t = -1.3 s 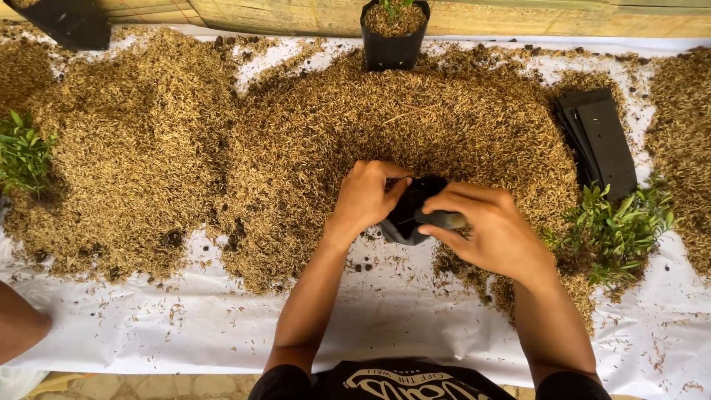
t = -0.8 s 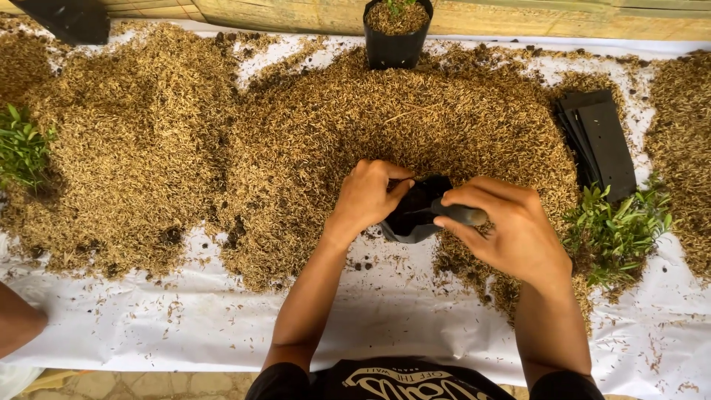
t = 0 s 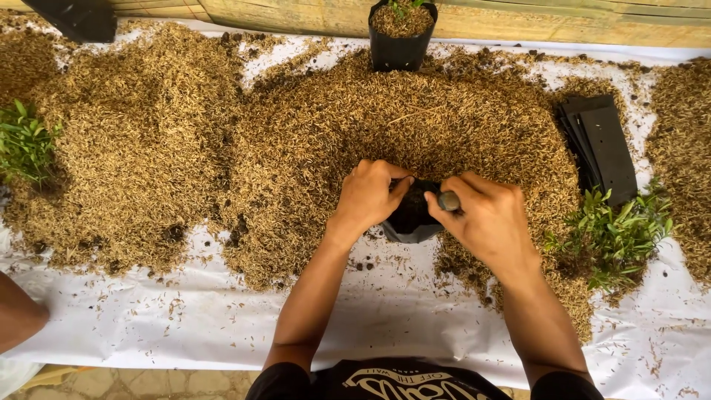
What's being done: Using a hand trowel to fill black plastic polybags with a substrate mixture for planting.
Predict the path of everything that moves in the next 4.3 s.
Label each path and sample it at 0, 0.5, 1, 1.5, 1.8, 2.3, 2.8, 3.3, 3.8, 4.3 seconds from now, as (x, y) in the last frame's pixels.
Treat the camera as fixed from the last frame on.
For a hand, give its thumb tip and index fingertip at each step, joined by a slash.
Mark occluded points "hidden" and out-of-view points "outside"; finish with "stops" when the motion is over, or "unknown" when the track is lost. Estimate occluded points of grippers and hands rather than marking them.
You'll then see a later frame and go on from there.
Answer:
hand trowel with dark handle: (444, 201) (429, 219) (438, 208) (436, 206) (438, 210) (454, 205) (450, 205) (449, 210) (450, 210) (446, 215)
right hand: (429, 199)/(446, 201) (417, 226)/(418, 219) (430, 215)/(416, 204) (428, 210)/(413, 201) (429, 217)/(416, 204) (445, 211)/(438, 203) (442, 208)/(436, 201) (441, 216)/(440, 207) (442, 217)/(440, 207) (441, 225)/(432, 214)

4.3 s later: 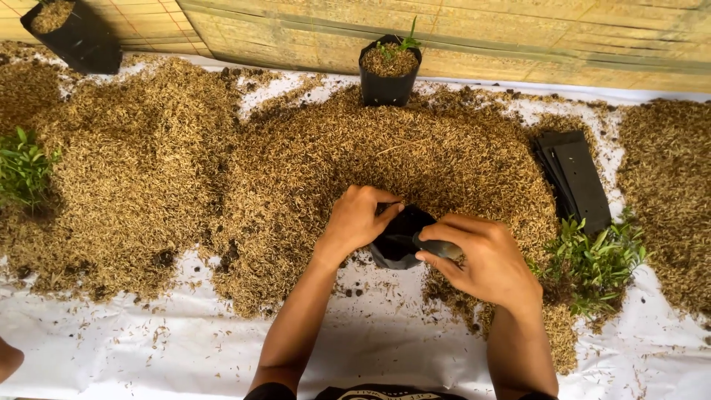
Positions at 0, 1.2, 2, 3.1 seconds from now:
right hand: (426, 254)/(418, 244) (451, 247)/(427, 233) (432, 247)/(409, 235) (451, 238)/(417, 228)

